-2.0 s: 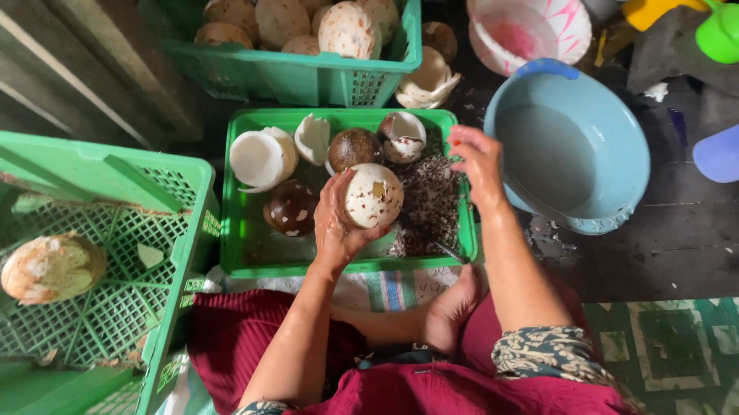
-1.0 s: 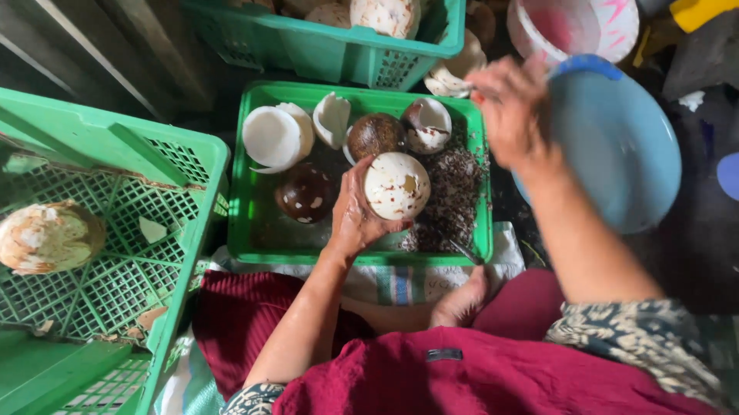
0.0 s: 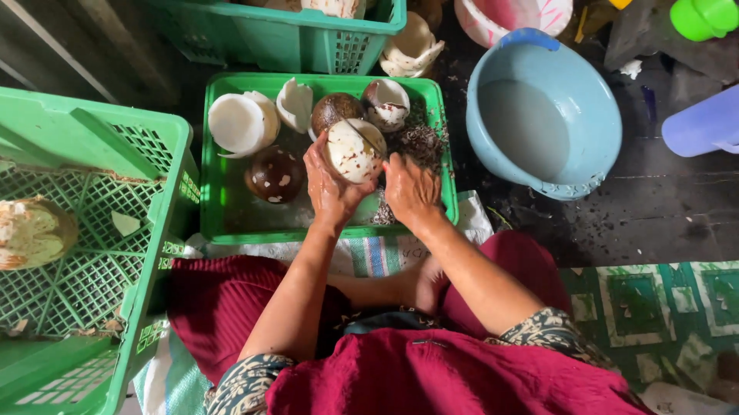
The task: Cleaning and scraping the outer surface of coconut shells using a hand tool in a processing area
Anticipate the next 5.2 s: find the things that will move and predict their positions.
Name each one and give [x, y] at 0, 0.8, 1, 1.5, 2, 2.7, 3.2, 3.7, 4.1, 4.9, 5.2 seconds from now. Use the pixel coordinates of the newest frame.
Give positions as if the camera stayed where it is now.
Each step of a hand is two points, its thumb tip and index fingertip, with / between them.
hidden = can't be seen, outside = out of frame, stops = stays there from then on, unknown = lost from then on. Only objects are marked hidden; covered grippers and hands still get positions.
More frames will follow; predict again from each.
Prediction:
peeled white coconut: [354, 151] [344, 161] [353, 159] [353, 155] [359, 163] [356, 157] [365, 158] [359, 167] [359, 168] [336, 166] [333, 170]
large knife: [371, 145] [387, 157] [372, 148] [372, 146] [381, 147] [374, 148] [475, 157] [488, 216] stops
left hand: [379, 185]/[328, 131] [369, 196]/[327, 125] [381, 196]/[326, 133] [379, 194]/[322, 139] [374, 196]/[348, 132] [377, 193]/[330, 137] [374, 165]/[341, 127] [366, 173]/[363, 136] [364, 167]/[359, 128] [338, 164]/[326, 131] [326, 167]/[315, 137]
right hand: [385, 167]/[397, 175] [405, 192]/[417, 206] [391, 186]/[396, 198] [384, 183]/[391, 193] [392, 187]/[402, 201] [392, 173]/[399, 176] [452, 172]/[460, 159] [370, 190]/[356, 122] [375, 190]/[353, 133] [427, 186]/[416, 152] [417, 184]/[409, 164]

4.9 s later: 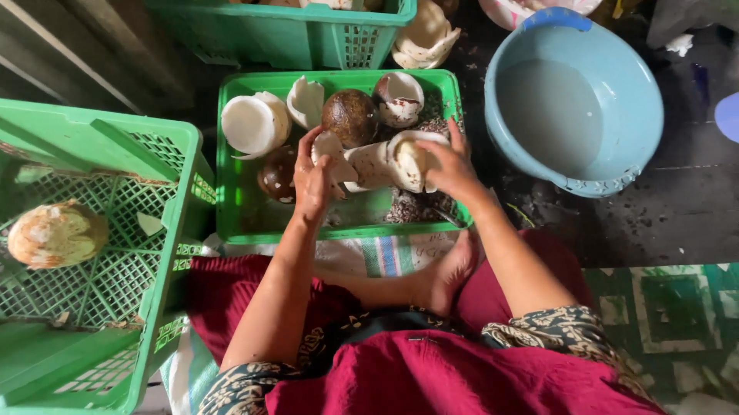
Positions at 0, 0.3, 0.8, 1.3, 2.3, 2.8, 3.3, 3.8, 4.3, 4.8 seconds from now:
peeled white coconut: [334, 161] [332, 166] [329, 162] [326, 153] [316, 141] [314, 170] [290, 165] [283, 159] [294, 152] [335, 166]
white coconut half: [416, 160] [408, 170] [417, 177] [417, 177] [417, 177] [395, 174] [433, 119] stops
small white plastic cup: [368, 166] [368, 166] [368, 166] [368, 166] [368, 166] [368, 166] [368, 166] [340, 174] [330, 188] [330, 188]
black-handled peeler: [445, 212] [445, 212] [445, 212] [445, 212] [445, 212] [445, 212] [445, 212] [445, 212] [430, 193] [419, 179]
left hand: [335, 159]/[324, 125] [324, 163]/[314, 132] [316, 154]/[306, 124] [318, 147]/[308, 113] [295, 131]/[291, 106] [295, 169]/[288, 149] [262, 167]/[267, 159] [263, 164]/[267, 154] [256, 155]/[281, 137] [351, 192]/[305, 131]
right hand: [432, 179]/[420, 143] [423, 177]/[414, 155] [546, 117]/[546, 125] [525, 122]/[527, 129] [494, 86]/[488, 94] [406, 152]/[412, 146] [451, 132]/[457, 133] [359, 179]/[365, 177] [392, 197]/[388, 188] [415, 191]/[413, 178]

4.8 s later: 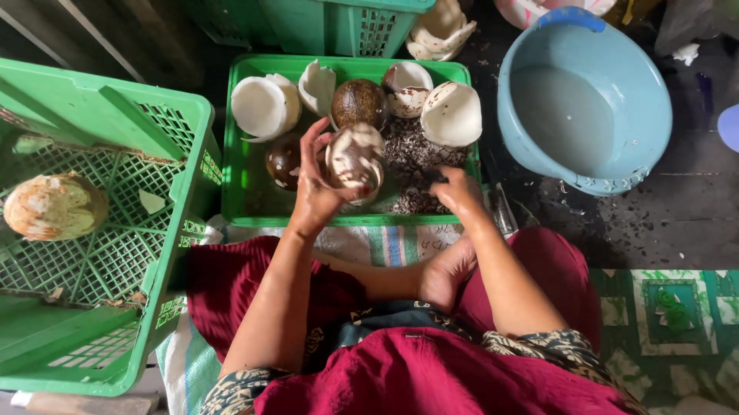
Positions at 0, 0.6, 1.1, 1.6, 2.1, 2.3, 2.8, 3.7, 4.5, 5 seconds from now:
peeled white coconut: [353, 157] [382, 165] [391, 178] stops
dark brown coconut: [286, 160] [286, 160] [295, 153] [303, 155] [314, 132] [340, 145] [350, 159] [353, 165] [351, 154] [353, 160]
black-handled peeler: [436, 175] [433, 146] [473, 125] [458, 147] [445, 178] [444, 172] [446, 189] [432, 175] [365, 120] [354, 112]
left hand: [372, 184]/[328, 119] [395, 203]/[383, 139] [318, 178]/[275, 138] [332, 177]/[288, 131] [348, 154]/[287, 112] [373, 175]/[319, 120] [379, 198]/[334, 124] [371, 205]/[342, 133] [362, 177]/[339, 134] [368, 185]/[339, 136]
right hand: [429, 188]/[427, 174] [429, 158]/[437, 134] [466, 157]/[472, 135] [452, 162]/[462, 145] [438, 184]/[440, 171] [450, 173]/[451, 164] [491, 202]/[500, 183] [448, 185]/[443, 159] [353, 143]/[349, 144] [348, 138]/[342, 134]

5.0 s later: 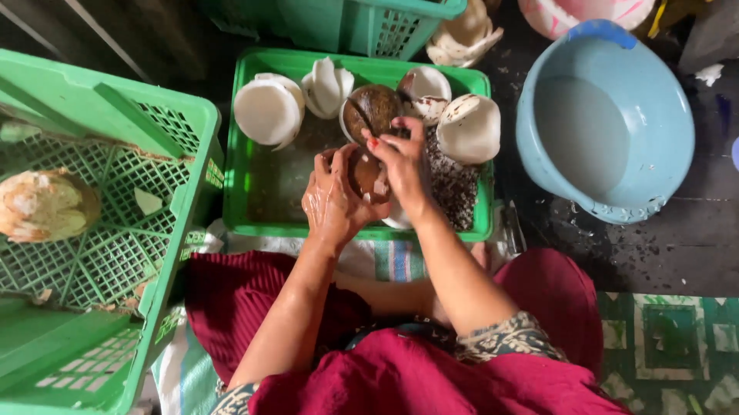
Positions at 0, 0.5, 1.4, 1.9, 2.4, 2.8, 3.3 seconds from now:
peeled white coconut: [398, 214] [398, 214] [398, 214] [398, 214] [426, 207] [484, 196] [496, 187]
dark brown coconut: [365, 174] [370, 175] [362, 169] [356, 174] [341, 163] stops
black-handled peeler: [367, 124] [384, 125] [385, 132] [423, 174] [436, 186] [449, 198] [467, 214]
left hand: [380, 201]/[352, 149] [387, 209]/[355, 149] [382, 201]/[355, 151] [380, 194]/[351, 148] [406, 206]/[373, 176] [444, 210]/[411, 203] [432, 193]/[428, 183]
right hand: [361, 153]/[356, 148] [381, 139]/[370, 136] [367, 153]/[364, 154] [415, 162]/[416, 161] [421, 212]/[425, 195] [456, 205]/[457, 183] [504, 200]/[509, 174]

